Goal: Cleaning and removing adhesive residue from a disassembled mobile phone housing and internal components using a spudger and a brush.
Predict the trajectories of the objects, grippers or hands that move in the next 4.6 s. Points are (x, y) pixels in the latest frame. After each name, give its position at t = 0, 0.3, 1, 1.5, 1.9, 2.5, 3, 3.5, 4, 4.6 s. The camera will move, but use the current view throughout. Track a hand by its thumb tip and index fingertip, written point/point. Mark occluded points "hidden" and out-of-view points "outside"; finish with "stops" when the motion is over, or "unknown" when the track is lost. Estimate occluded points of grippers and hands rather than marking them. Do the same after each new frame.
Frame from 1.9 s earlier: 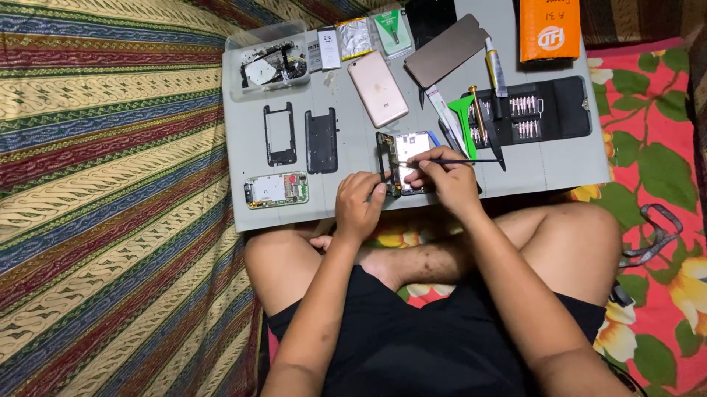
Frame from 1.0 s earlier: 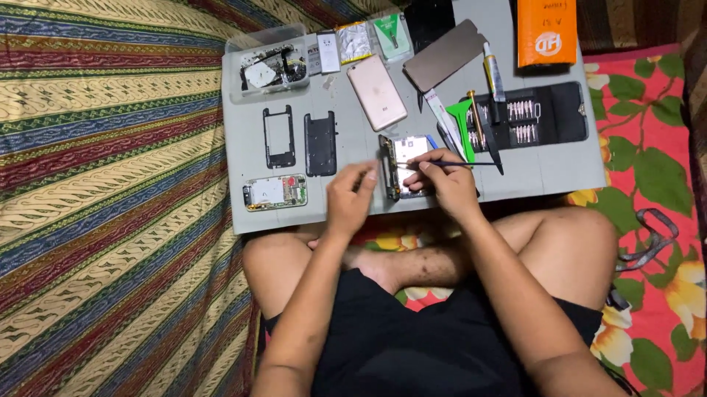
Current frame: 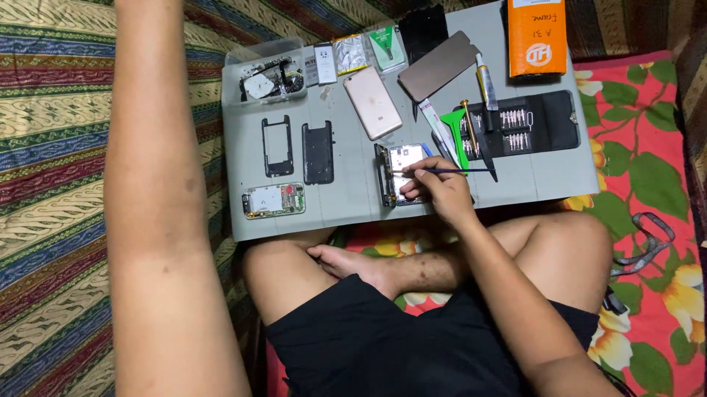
left hand: (269, 3)/outside (270, 23)/(229, 0) (288, 15)/outside (406, 220)/(372, 179) (394, 211)/(380, 191) (415, 330)/(418, 319) (419, 324)/(424, 308) (407, 212)/(382, 179) (399, 208)/(390, 190) (396, 206)/(389, 190)

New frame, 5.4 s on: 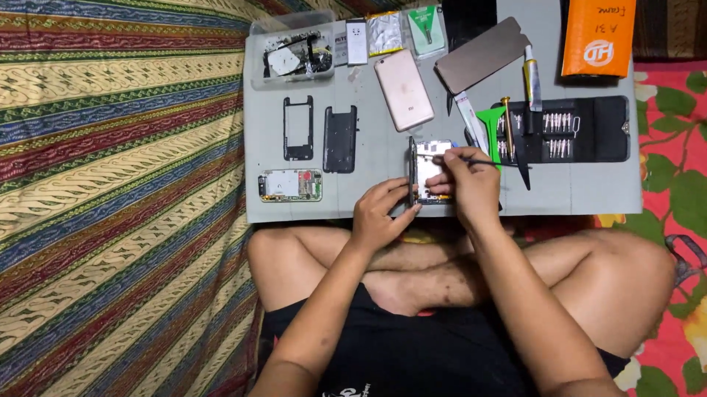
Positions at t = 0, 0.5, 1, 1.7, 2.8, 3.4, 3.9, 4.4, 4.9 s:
thin dark-handled brush: (470, 161) (476, 163) (469, 165) (475, 165) (473, 163) (487, 174) (468, 179) stops
right hand: (451, 155)/(448, 155) (443, 156)/(445, 157) (444, 164)/(446, 166) (445, 164)/(443, 164) (443, 162)/(443, 162) (459, 164)/(463, 162) (456, 177)/(443, 173) stops

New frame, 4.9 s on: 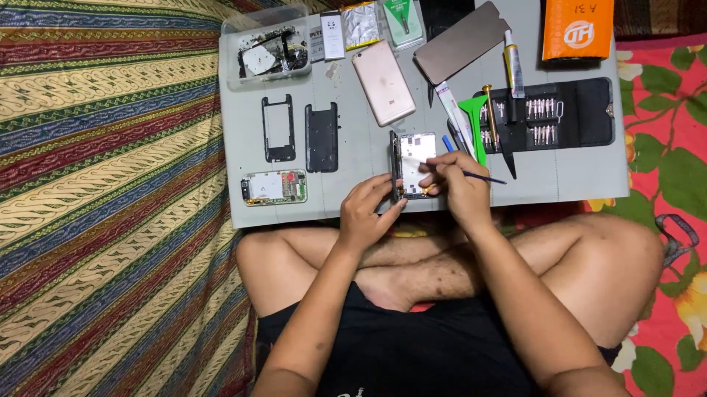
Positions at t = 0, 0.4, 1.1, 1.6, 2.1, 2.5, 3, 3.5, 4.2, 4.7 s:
thin dark-handled brush: (454, 171) (457, 171) (456, 171) (457, 171) (457, 171) (456, 170) (457, 174) (456, 175) (467, 177) (468, 179)
right hand: (441, 168)/(428, 163) (442, 167)/(428, 164) (443, 169)/(430, 168) (443, 167)/(430, 165) (440, 165)/(428, 160) (442, 164)/(430, 160) (444, 169)/(432, 173) (447, 167)/(434, 173) (454, 163)/(444, 172) (448, 158)/(443, 160)

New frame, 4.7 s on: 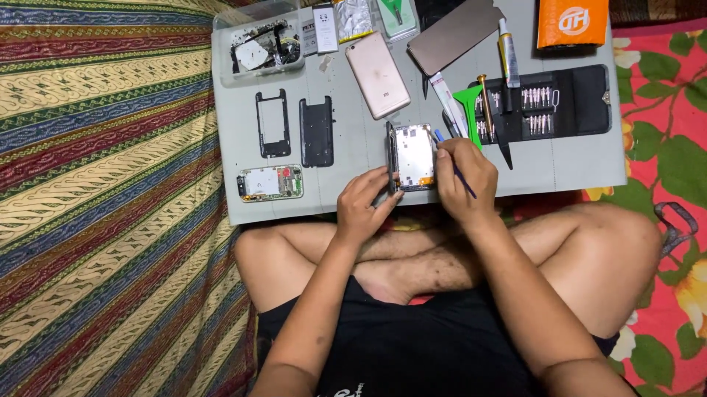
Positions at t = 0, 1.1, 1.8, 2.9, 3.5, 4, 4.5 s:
black disassembled phone: (411, 157) (414, 156) (410, 155) (405, 171) stops
thin dark-handled brush: (455, 169) (444, 118) stops
left hand: (401, 192)/(396, 174) (419, 191)/(418, 172) (389, 180)/(391, 163) (383, 194)/(384, 156) stops
right hand: (445, 149)/(440, 152) (459, 152)/(436, 136) (409, 191)/(418, 123) (427, 188)/(421, 146) (436, 186)/(422, 148) stops

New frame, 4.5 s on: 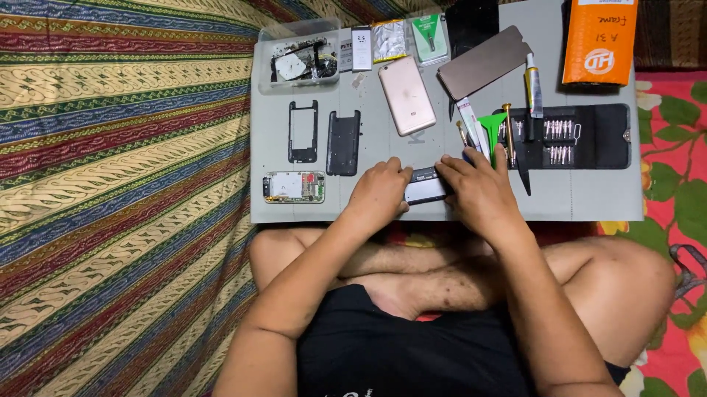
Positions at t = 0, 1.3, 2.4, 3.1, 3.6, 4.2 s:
black disassembled phone: (425, 186) (422, 186) (415, 188) (420, 188) (407, 176) (407, 174)
left hand: (401, 206)/(405, 173) (405, 200)/(415, 168) (394, 210)/(400, 174) (407, 210)/(403, 173) (387, 185)/(384, 178) (382, 166)/(379, 157)
right hand: (452, 203)/(442, 167) (437, 202)/(439, 167) (440, 196)/(434, 169) (442, 204)/(444, 169) (434, 173)/(445, 163) (436, 201)/(441, 146)

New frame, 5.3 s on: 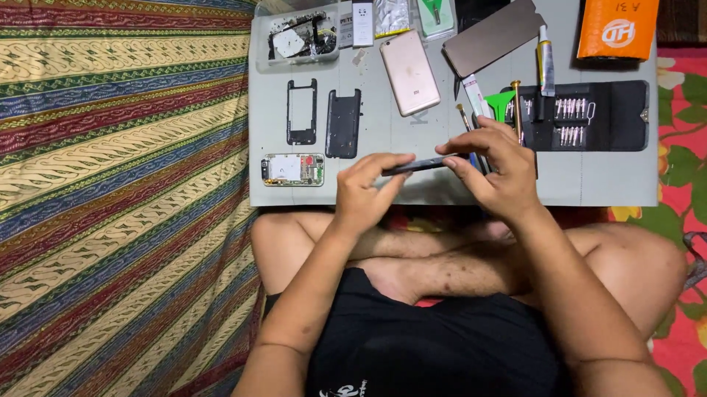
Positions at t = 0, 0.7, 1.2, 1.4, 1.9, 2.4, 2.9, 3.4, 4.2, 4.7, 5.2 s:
black disassembled phone: (420, 163) (422, 159) (424, 159) (424, 157) (422, 158) (419, 161) (423, 162) (423, 162) (419, 165) (440, 153) (421, 147)
left hand: (409, 175)/(411, 159) (400, 169)/(405, 166) (402, 169)/(414, 169) (402, 168)/(416, 168) (402, 165)/(414, 166) (399, 172)/(401, 168) (403, 173)/(406, 168) (402, 174)/(408, 168) (410, 180)/(407, 175) (449, 195)/(428, 174) (426, 154)/(430, 129)
right hand: (444, 157)/(452, 140) (443, 155)/(448, 163) (442, 155)/(446, 164) (443, 155)/(447, 162) (442, 153)/(446, 160) (445, 153)/(471, 139) (447, 151)/(454, 155) (448, 153)/(452, 154) (440, 152)/(449, 134) (432, 161)/(452, 114) (502, 125)/(511, 127)

